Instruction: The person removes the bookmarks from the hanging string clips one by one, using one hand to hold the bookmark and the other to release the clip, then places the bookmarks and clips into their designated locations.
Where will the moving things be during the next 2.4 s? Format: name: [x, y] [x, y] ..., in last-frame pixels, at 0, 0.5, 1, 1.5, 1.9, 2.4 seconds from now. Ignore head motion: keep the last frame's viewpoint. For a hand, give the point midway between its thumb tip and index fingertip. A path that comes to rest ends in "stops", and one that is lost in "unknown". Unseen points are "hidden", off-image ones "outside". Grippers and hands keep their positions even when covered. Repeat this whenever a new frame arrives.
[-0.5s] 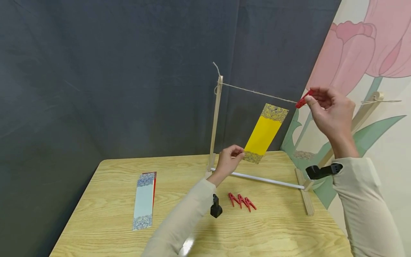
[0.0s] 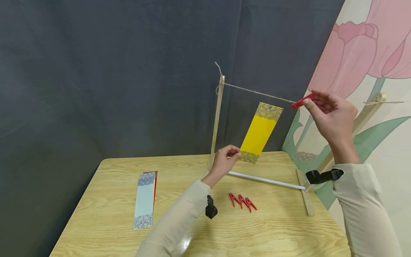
red plastic clip: [301, 102] [311, 103] [317, 107] [318, 112] [313, 117] [312, 122]
left hand: [246, 153] [246, 155] [247, 157] [247, 158] [244, 160] [243, 162]
right hand: [313, 97] [323, 102] [331, 110] [331, 116] [327, 121] [326, 126]

